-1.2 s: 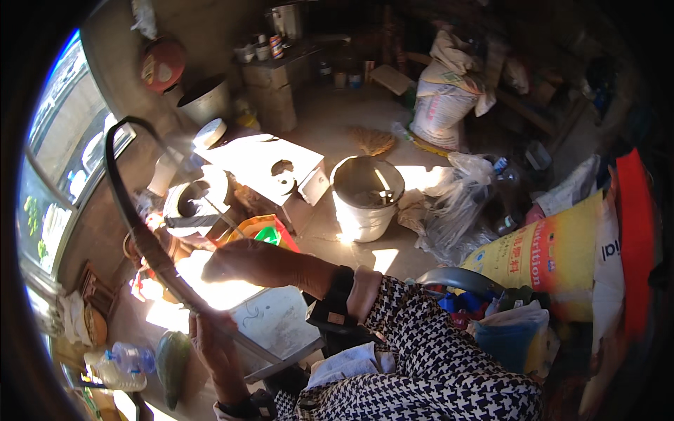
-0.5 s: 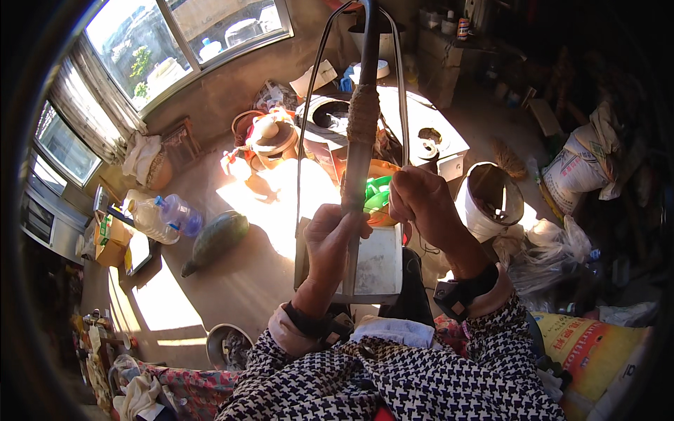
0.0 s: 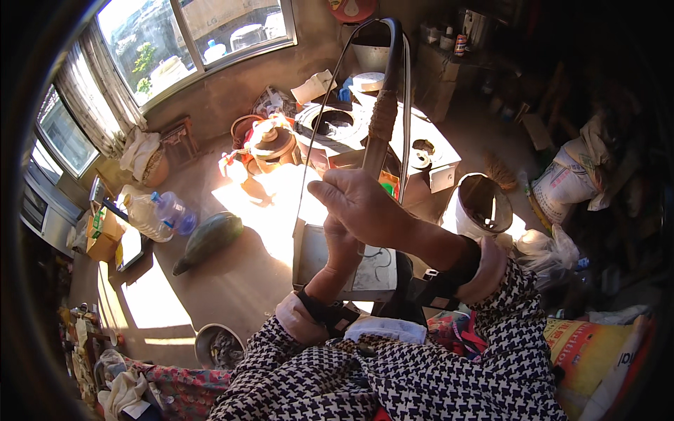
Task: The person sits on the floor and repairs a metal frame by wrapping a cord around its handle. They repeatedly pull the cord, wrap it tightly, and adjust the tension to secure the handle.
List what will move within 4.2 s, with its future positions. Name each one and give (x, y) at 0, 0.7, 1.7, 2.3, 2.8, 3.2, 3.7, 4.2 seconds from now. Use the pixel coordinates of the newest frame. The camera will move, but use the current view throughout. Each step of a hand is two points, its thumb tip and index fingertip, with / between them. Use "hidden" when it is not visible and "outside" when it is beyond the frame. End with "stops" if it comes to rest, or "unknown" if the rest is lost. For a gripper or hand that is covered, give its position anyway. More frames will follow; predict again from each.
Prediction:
metal dustpan with long frame handle: (373, 161) (367, 164) (373, 173) (384, 175) (388, 178) (393, 182) (392, 188) (377, 180)
thin green cord: hidden hidden (361, 192) (367, 197) (373, 199) (373, 202) (387, 214) (375, 210)
left hand: (361, 211)/(355, 196) (349, 202)/(352, 189) (355, 196)/(365, 200) (364, 204)/(372, 210) (367, 210)/(373, 211) (372, 216)/(377, 218) (370, 214)/(373, 218) (356, 208)/(362, 211)
right hand: (314, 184)/(332, 204) (292, 184)/(290, 153) (404, 125)/(395, 122) (321, 180)/(318, 222) (334, 170)/(313, 173) (319, 208)/(303, 226) (355, 213)/(355, 215) (398, 146)/(387, 148)

